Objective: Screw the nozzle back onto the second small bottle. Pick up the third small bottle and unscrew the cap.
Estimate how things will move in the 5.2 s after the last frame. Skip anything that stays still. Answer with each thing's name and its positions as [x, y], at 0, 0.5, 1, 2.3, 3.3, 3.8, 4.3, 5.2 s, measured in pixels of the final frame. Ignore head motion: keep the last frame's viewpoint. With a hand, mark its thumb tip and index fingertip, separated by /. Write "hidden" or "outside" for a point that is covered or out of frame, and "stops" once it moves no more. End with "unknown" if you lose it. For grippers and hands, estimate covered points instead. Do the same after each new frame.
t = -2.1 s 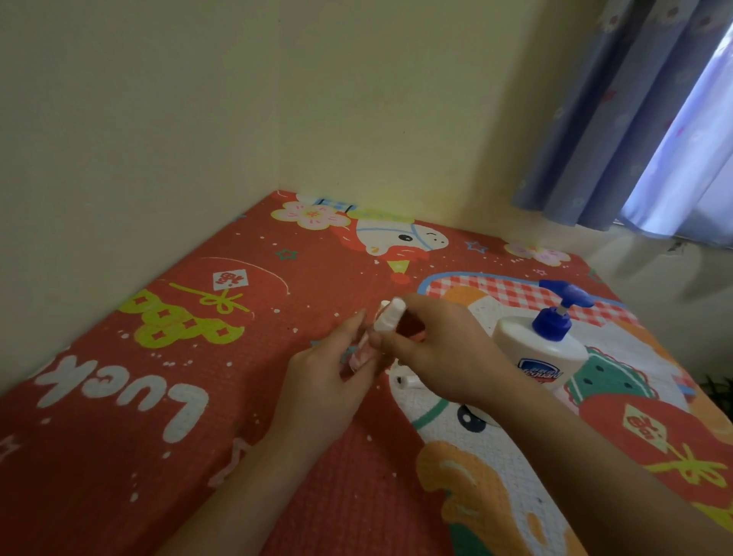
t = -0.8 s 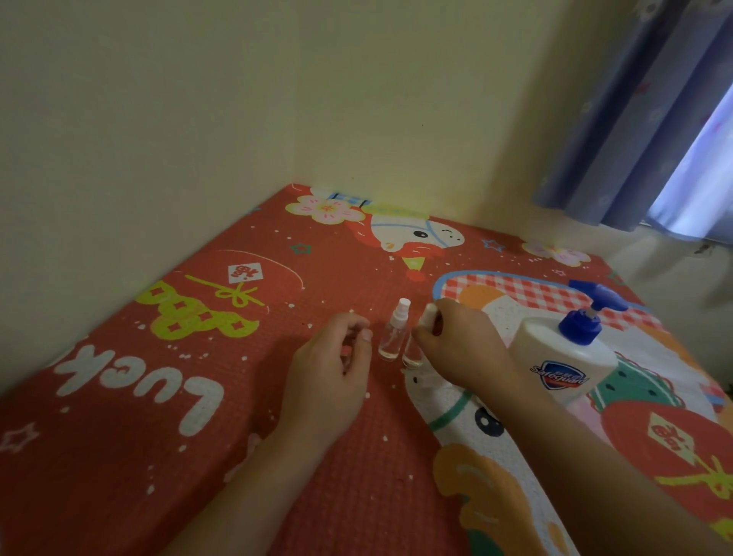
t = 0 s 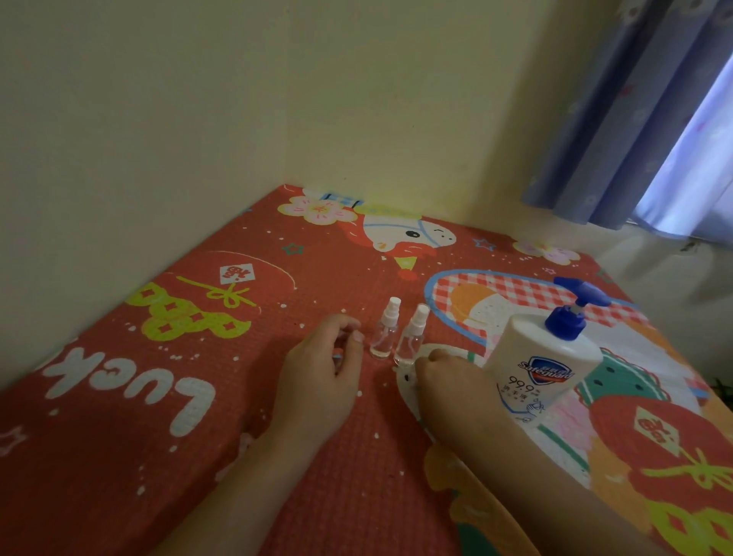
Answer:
small clear bottle: [406, 361] [396, 346] [382, 359] [393, 365] [398, 362] [370, 344] [363, 334] [433, 328]
white spray nozzle with tube: hidden [403, 337] [413, 341] [420, 365] [442, 361] [470, 350] [413, 387] hidden
white sanitizer bottle with blue pump: [541, 367] [541, 367] [541, 367] [541, 367] [541, 367] [541, 367] [541, 367] [557, 353]
left hand: [357, 333]/[362, 328] [360, 344]/[373, 327] [400, 371]/[395, 341] [402, 376]/[399, 350] [398, 372]/[394, 347] [380, 350]/[373, 333] [373, 338]/[359, 322] [447, 325]/[440, 323]
right hand: [427, 384]/[418, 369] [397, 345]/[397, 341] [405, 341]/[412, 324] [424, 337]/[413, 370] [430, 372]/[428, 356] [454, 348]/[460, 342] [402, 382]/[404, 369] [515, 354]/[505, 360]

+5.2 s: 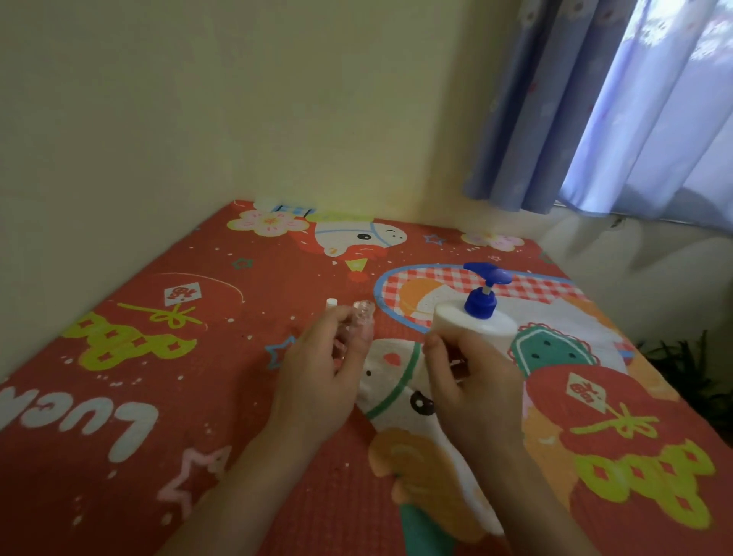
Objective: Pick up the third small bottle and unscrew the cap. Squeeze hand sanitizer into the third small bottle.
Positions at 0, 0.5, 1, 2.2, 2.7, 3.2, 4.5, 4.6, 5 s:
small clear bottle: [355, 322] [401, 320] [412, 317] [421, 310] [417, 323] [422, 313] [419, 316] [422, 314] [422, 310]
white sanitizer bottle with blue pump: [471, 331] [467, 352] [466, 374] stops
left hand: [367, 318]/[366, 317] [417, 311]/[414, 305] [427, 313]/[426, 302] [434, 303]/[435, 280] [435, 317]/[436, 303] [437, 309]/[440, 294] [438, 311]/[442, 297] [439, 311]/[444, 295] [442, 305]/[442, 289]
right hand: [433, 337]/[426, 344] [468, 303]/[477, 282] [468, 325]/[468, 307] [462, 280]/[458, 308] [454, 281]/[453, 318] [453, 272]/[444, 316] [450, 272]/[445, 310] [450, 266]/[442, 306] [459, 268]/[446, 309]

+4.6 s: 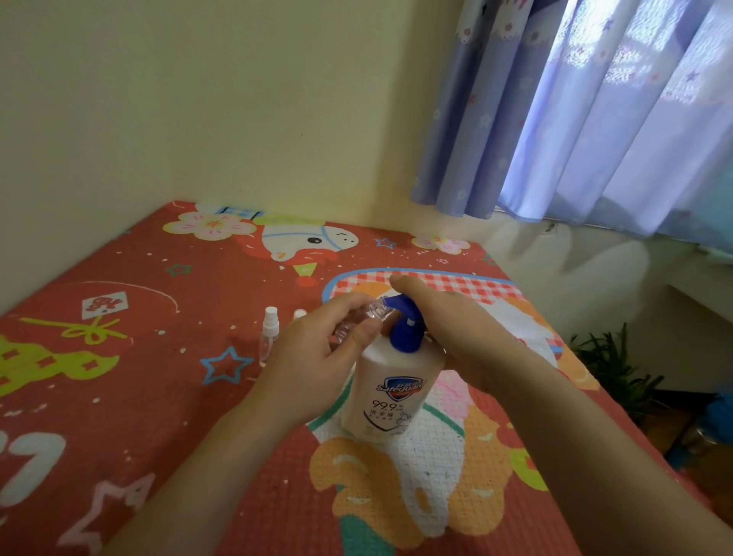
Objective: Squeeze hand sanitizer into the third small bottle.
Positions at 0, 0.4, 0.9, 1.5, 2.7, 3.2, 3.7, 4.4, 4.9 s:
right hand: [385, 273]/[380, 312] [394, 274]/[384, 315] [397, 288]/[380, 321] [402, 280]/[379, 324] [400, 297]/[380, 319] [410, 276]/[376, 314] [400, 288]/[378, 319] [401, 291]/[379, 327] [411, 280]/[381, 319]

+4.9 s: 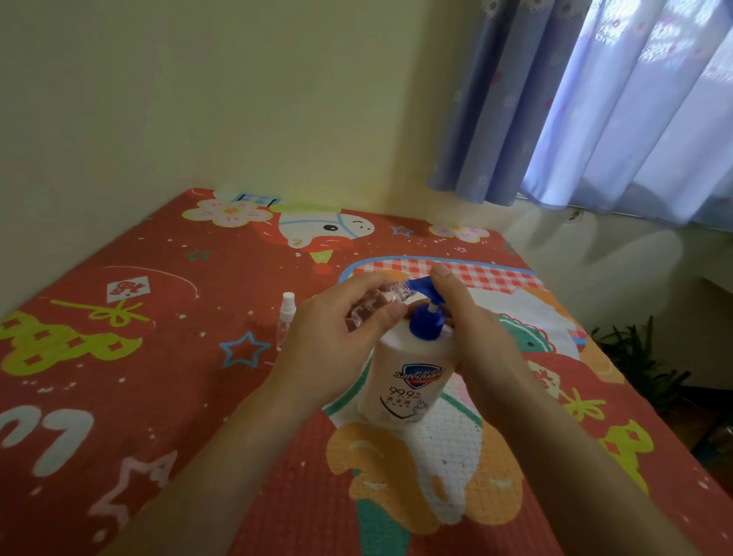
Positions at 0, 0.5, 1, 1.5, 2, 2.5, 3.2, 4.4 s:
left hand: [401, 303]/[404, 279] [398, 307]/[401, 286] [394, 312]/[399, 291] [399, 304]/[402, 280] [400, 308]/[404, 292] [397, 313]/[402, 293] [403, 305]/[408, 287] [397, 312]/[401, 296]
right hand: [432, 265]/[400, 305] [424, 272]/[397, 301] [423, 282]/[399, 315] [422, 269]/[396, 302] [420, 278]/[398, 306] [420, 281]/[398, 309] [424, 267]/[395, 300] [420, 280]/[398, 310]

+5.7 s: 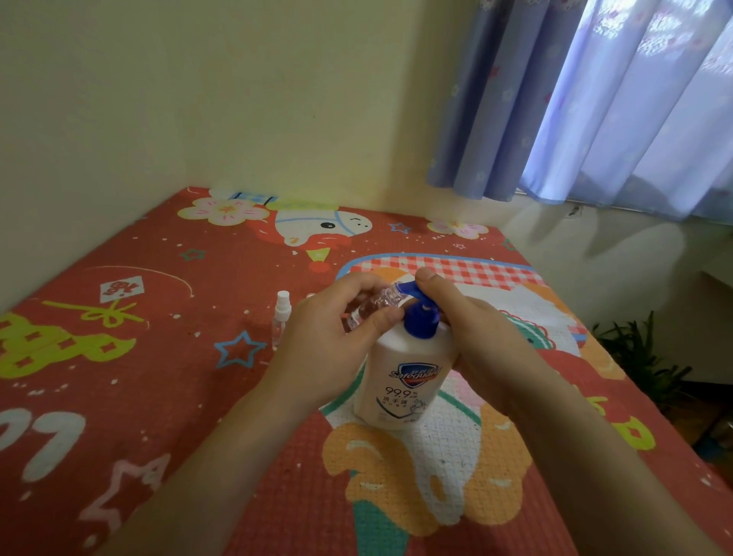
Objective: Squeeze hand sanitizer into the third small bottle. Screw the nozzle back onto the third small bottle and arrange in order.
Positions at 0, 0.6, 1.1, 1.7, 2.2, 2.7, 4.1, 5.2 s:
small clear bottle: [374, 306] [370, 311] [374, 305] [374, 308] [373, 305] [371, 303] [283, 313] [235, 331]
white spray nozzle with tube: hidden hidden hidden hidden hidden hidden [299, 388] [294, 372]
white sanitizer bottle with blue pump: [405, 368] [405, 367] [406, 368] [405, 368] [405, 368] [406, 368] [378, 375] [378, 375]
left hand: [401, 305]/[404, 290] [395, 313]/[399, 296] [404, 303]/[406, 286] [401, 306]/[404, 290] [401, 303]/[405, 285] [397, 300]/[401, 284] [302, 312]/[300, 299] [251, 346]/[241, 301]
right hand: [413, 272]/[390, 304] [415, 276]/[390, 307] [426, 259]/[389, 298] [416, 273]/[389, 302] [419, 266]/[389, 301] [425, 261]/[395, 299] [364, 284]/[375, 260] [293, 375]/[293, 355]

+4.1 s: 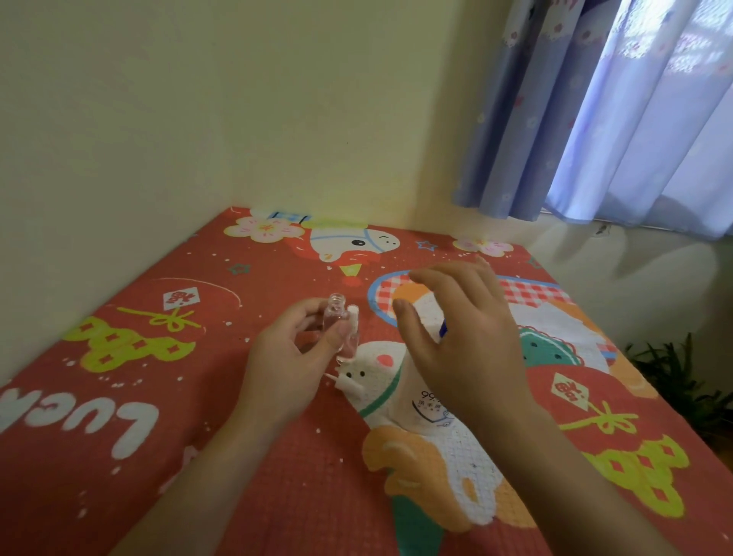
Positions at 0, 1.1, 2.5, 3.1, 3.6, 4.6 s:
small clear bottle: [333, 320] [288, 336] [283, 338] [295, 348] [304, 356] [313, 358]
white spray nozzle with tube: [347, 386] [336, 375] [347, 328] [337, 323] [325, 331] [333, 329]
left hand: [349, 320]/[349, 308] [300, 350]/[295, 310] [297, 348]/[291, 321] [306, 354]/[305, 332] [313, 363]/[315, 334] [319, 371]/[327, 337]
right hand: [406, 296]/[415, 275] [334, 379]/[334, 361] [341, 331]/[341, 312] [336, 330]/[334, 302] [322, 335]/[321, 301] [313, 332]/[327, 308]

